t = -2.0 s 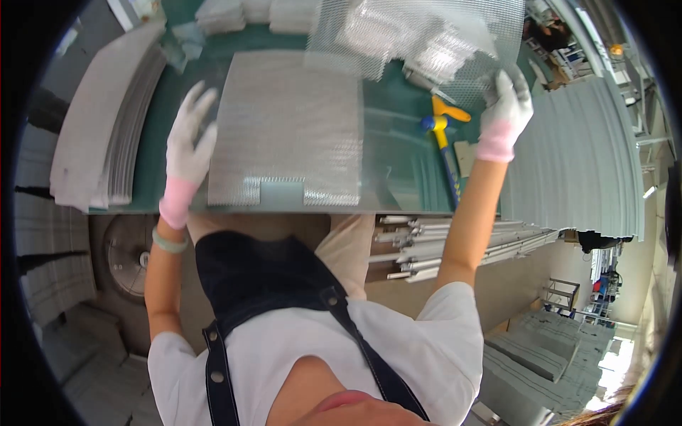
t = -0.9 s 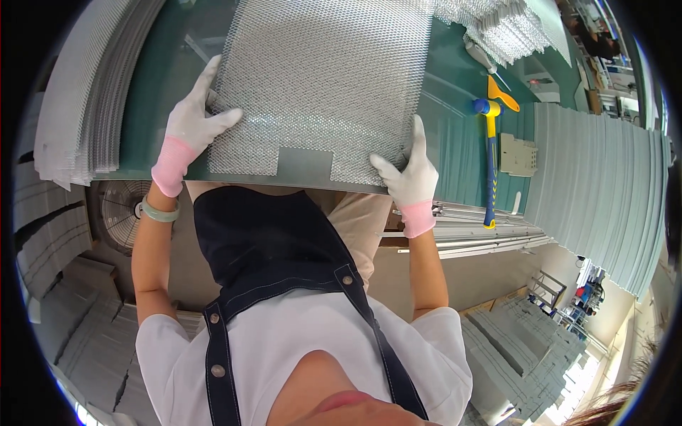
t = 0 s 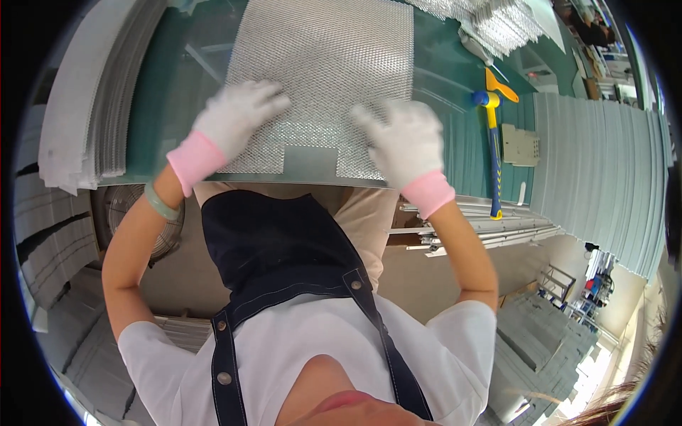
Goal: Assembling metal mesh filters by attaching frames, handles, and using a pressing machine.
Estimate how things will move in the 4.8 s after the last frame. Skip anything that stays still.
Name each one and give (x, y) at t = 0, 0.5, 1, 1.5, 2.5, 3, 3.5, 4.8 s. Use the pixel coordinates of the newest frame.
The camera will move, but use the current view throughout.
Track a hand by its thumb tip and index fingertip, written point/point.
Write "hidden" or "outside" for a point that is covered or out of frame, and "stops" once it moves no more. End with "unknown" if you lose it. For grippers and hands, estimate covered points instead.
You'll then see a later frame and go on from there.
silver metal mesh sheet: (318, 83) (326, 87) (322, 76) (314, 81) (319, 132) (318, 131) (319, 135) (330, 141)
beige plastic handle: (520, 146) (520, 146) (525, 150) (537, 184) (370, 243) (364, 239) (366, 239) (360, 232)
left hand: (259, 130)/(285, 95) (289, 178)/(312, 118) (281, 139)/(296, 117) (346, 136)/(359, 110) (375, 197)/(404, 151) (375, 197)/(403, 151) (377, 197)/(402, 151) (326, 245)/(374, 199)
right hand: (375, 147)/(374, 108) (339, 190)/(323, 135) (500, 138)/(514, 149) (537, 191)/(559, 192) (369, 229)/(368, 217) (365, 226)/(366, 212) (367, 225)/(371, 207) (372, 218)/(373, 206)

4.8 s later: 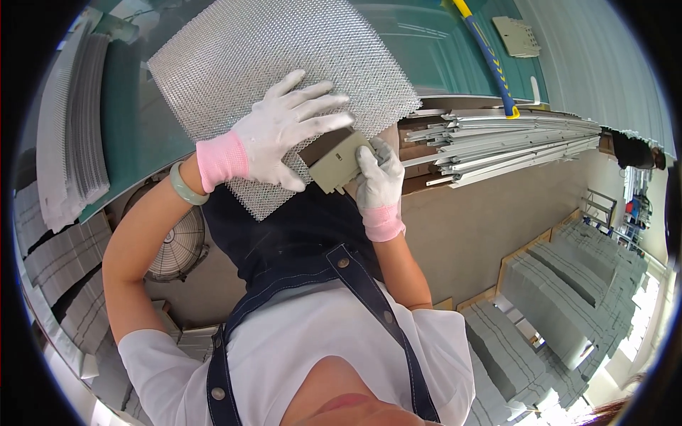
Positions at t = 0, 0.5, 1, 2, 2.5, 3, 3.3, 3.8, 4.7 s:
silver metal mesh sheet: (282, 80) (280, 81) (303, 82) (264, 24) (264, 24) (264, 24) (264, 24) (264, 24) (273, 29)
beige plastic handle: (341, 162) (333, 143) (378, 128) (266, 95) stops
aluminum frame strip: hidden hidden hidden (500, 141) (499, 152) (460, 167) (447, 193) (424, 348) (405, 221)
left hand: (309, 192)/(346, 120) (310, 167)/(352, 96) (341, 161)/(378, 94) (399, 151)/(390, 145) (384, 173)/(383, 169) (231, 206)/(238, 200) (177, 227)/(174, 211) (66, 266)/(53, 237) (350, 111)/(334, 72)
right hand: (360, 149)/(360, 137) (348, 140)/(337, 126) (384, 122)/(377, 115) (438, 207)/(426, 195) (485, 163)/(475, 151) (518, 162)/(525, 147) (527, 200)/(528, 161) (589, 253)/(565, 249) (428, 85)/(425, 59)

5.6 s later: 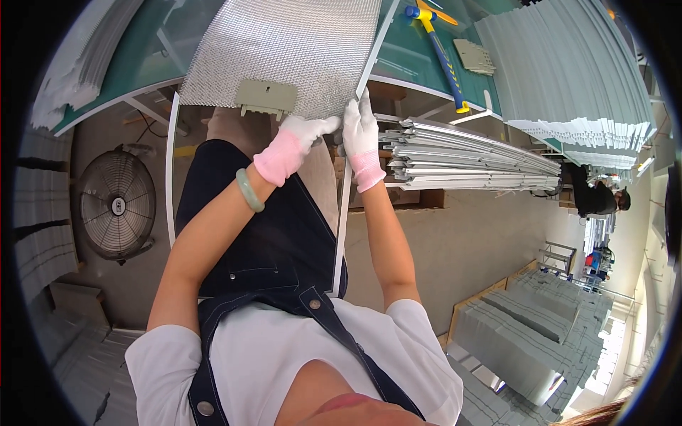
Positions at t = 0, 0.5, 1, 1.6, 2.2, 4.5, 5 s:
silver metal mesh sheet: (290, 48) (290, 49) (285, 49) (275, 75) (264, 74) outside outside
beige plastic handle: (266, 97) (280, 93) (277, 93) (269, 145) (257, 148) outside (290, 10)
aluminum frame strip: (343, 213) (350, 204) (353, 203) (348, 189) (343, 164) outside outside
left hand: (334, 121)/(336, 122) (171, 97)/(169, 91) (193, 90)/(199, 98) (194, 138)/(204, 136) (189, 98)/(196, 105) outside (279, 22)/outside
right hand: (350, 103)/(365, 91) (356, 97)/(355, 97) (352, 97)/(360, 85) (346, 132)/(341, 126) (334, 91)/(329, 101) outside outside

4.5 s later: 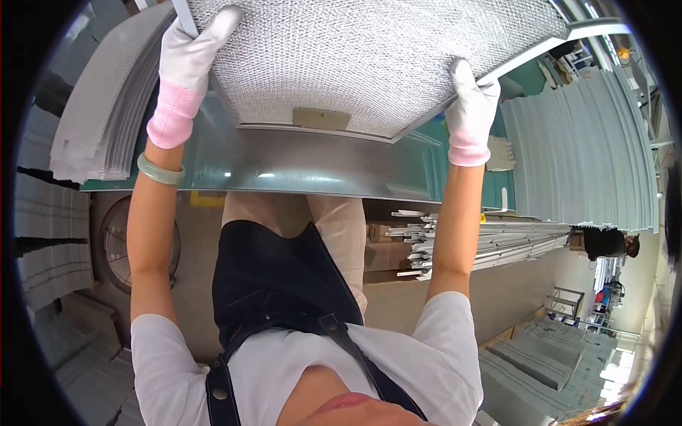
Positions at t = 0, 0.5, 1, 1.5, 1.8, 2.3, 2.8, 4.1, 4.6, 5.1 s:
silver metal mesh sheet: (357, 48) (346, 61) (352, 57) (308, 200) (309, 219) (353, 56) (353, 60) (310, 187) (310, 234) (279, 267)
beige plastic handle: (321, 118) (321, 113) (322, 117) (315, 135) (316, 140) (320, 118) (319, 116) hidden (313, 147) (260, 165)
aluminum frame strip: (437, 110) (427, 98) (427, 106) (463, 211) (444, 235) (439, 117) (430, 103) (495, 202) (451, 244) (432, 267)
left hand: (223, 19)/(226, 16) (309, 119)/(274, 63) (256, 66)/(212, 42) (245, 146)/(252, 138) (245, 144)/(254, 138) (265, 93)/(263, 78) (275, 113)/(262, 60) (242, 155)/(247, 124) (164, 306)/(181, 258) (182, 297)/(197, 270)
right hand: (454, 63)/(452, 48) (441, 37)/(437, 27) (441, 49)/(438, 39) (382, 171)/(374, 150) (380, 186)/(371, 161) (452, 75)/(457, 61) (444, 46)/(448, 33) (399, 178)/(388, 156) (398, 172)/(389, 134) (466, 121)/(472, 109)

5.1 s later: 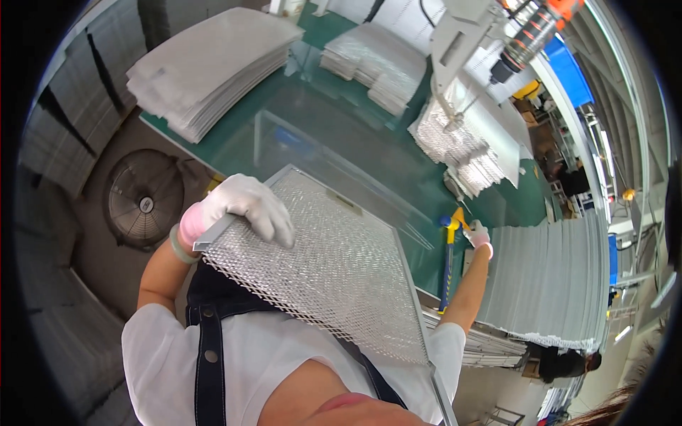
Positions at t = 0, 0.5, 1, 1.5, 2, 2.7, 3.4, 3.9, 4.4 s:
silver metal mesh sheet: (325, 261) (301, 254) (294, 258) (305, 268) (340, 218) (397, 147) (403, 151) (415, 161) (414, 158)
beige plastic handle: (344, 201) (336, 191) hidden hidden hidden (358, 184) (365, 205) (379, 214) (384, 209)
aluminum frame strip: (412, 290) (397, 283) (383, 293) (393, 305) (457, 332) (448, 201) (450, 220) (462, 227) (466, 222)
orange plastic scraper: (461, 219) (363, 162) (300, 169) (296, 166) (373, 162) hidden hidden hidden hidden
left hand: (250, 249)/(262, 240) (227, 218)/(248, 220) (223, 214)/(248, 224) (232, 217)/(254, 224) (282, 160)/(279, 160) (342, 11)/(340, 29) (329, 35)/(337, 32) (352, 25)/(362, 31) (343, 38)/(349, 39)
right hand: (462, 232)/(471, 223) (379, 182)/(378, 171) (323, 179)/(320, 179) (315, 170)/(312, 170) (393, 176)/(388, 162) (501, 162)/(500, 154) (487, 171)/(494, 167) (512, 168)/(504, 173) (497, 170)/(511, 145)

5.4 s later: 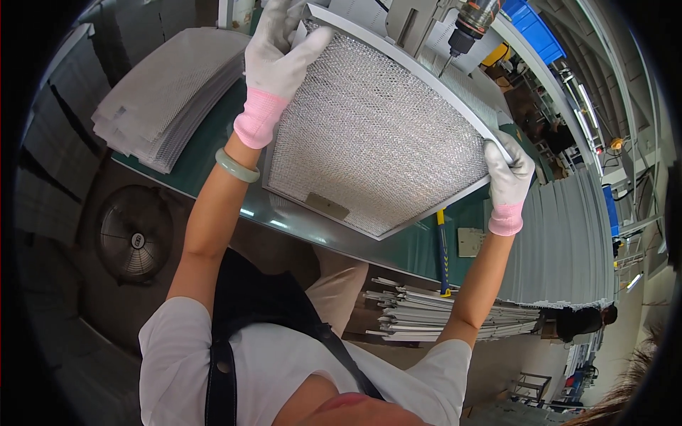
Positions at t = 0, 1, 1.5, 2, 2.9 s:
silver metal mesh sheet: (368, 138) (388, 139) (380, 141) (373, 136) (364, 132)
beige plastic handle: (327, 207) (305, 155) (337, 98) (335, 96) (321, 91)
aluminum frame strip: (442, 206) (429, 216) (423, 206) (414, 210) (400, 209)
blue and yellow mallet: (442, 243) (442, 243) (446, 235) (444, 220) (543, 186)
left hand: (321, 21)/outside outside (446, 188)/(463, 157) (447, 175)/(444, 150) (453, 176)/(449, 149)
right hand: (483, 145)/(484, 130) (469, 117)/(464, 67) (443, 253)/(425, 246) (428, 239)/(411, 245) (548, 219)/(545, 234)

